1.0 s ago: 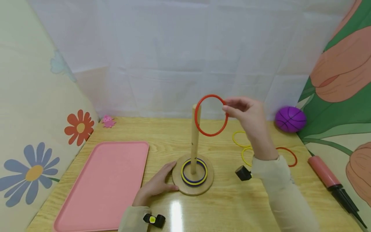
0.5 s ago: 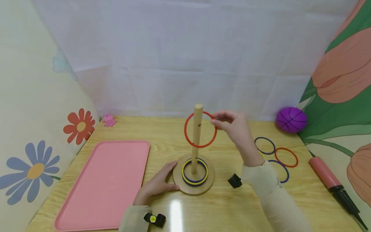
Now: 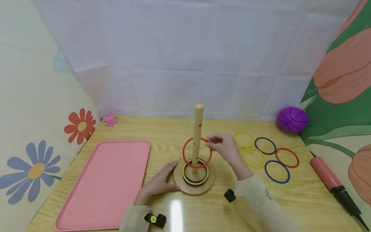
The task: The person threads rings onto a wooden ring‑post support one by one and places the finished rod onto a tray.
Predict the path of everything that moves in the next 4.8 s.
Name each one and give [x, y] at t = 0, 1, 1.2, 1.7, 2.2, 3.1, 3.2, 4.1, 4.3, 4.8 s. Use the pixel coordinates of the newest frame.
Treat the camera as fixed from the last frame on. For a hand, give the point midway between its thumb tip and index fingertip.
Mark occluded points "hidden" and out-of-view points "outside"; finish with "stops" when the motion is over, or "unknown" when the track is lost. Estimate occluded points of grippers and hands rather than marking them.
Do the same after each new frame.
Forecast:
red plastic ring: [197, 153] [196, 171] stops
blue plastic ring: [277, 171] [277, 171] [277, 171] [277, 171] [277, 171] [277, 171] [277, 171] [272, 175] [272, 175] [264, 164]
right hand: [194, 141] [190, 159] [190, 159] [201, 154] [229, 151] [256, 160] [256, 160] [258, 163] [258, 163] [257, 153]

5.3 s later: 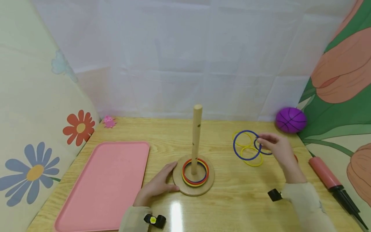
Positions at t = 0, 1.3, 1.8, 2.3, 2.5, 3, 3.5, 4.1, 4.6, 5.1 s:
blue plastic ring: [247, 145] [200, 130] [198, 159] [196, 170] stops
right hand: [243, 136] [203, 125] [195, 148] [191, 158] [190, 159] [192, 158] [214, 147] [237, 144] [239, 148] [238, 153]

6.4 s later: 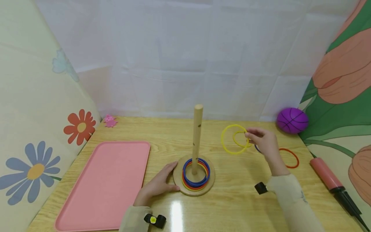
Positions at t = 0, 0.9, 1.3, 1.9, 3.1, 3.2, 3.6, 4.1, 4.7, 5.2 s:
yellow plastic ring: [235, 139] [213, 120] [200, 126] [198, 153] [197, 164] stops
right hand: [233, 131] [217, 112] [204, 120] [196, 145] [197, 156] [201, 154] [218, 142] [234, 134] [234, 135] [231, 138]

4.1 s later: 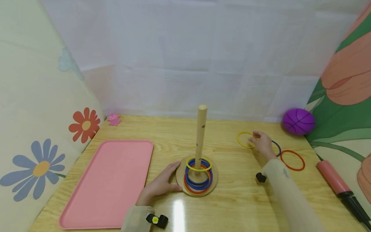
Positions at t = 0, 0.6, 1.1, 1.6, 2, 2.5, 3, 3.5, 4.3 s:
yellow plastic ring: [247, 140] [247, 140] [242, 141] [237, 149] [236, 151] [236, 155] [236, 154] [231, 138] [214, 112]
right hand: [238, 135] [238, 135] [234, 139] [229, 145] [227, 144] [226, 146] [228, 143] [225, 128] [216, 104]

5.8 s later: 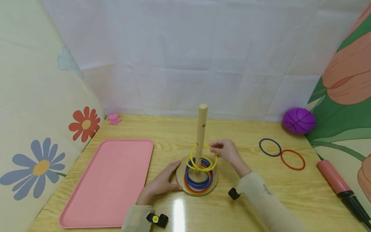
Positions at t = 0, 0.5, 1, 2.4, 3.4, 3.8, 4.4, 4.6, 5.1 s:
blue plastic ring: [270, 147] [270, 147] [270, 147] [263, 151] [251, 152] [245, 141] [233, 119] [228, 115] [204, 124]
right hand: [198, 147] [197, 151] [215, 143] [254, 144] [245, 144] [242, 133] [233, 113] [228, 109] [207, 118]

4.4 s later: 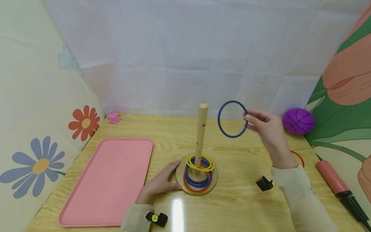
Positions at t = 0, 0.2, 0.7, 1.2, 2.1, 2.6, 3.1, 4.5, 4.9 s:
blue plastic ring: [233, 119] [227, 115] [204, 123] [200, 149] [200, 161] stops
red plastic ring: [292, 160] [292, 160] [292, 160] [292, 160] [292, 160] [292, 160] [292, 160] [270, 152] [255, 137]
right hand: [233, 113] [228, 108] [207, 118] [199, 142] [202, 152] [230, 142] [266, 140] [263, 145] [251, 130]

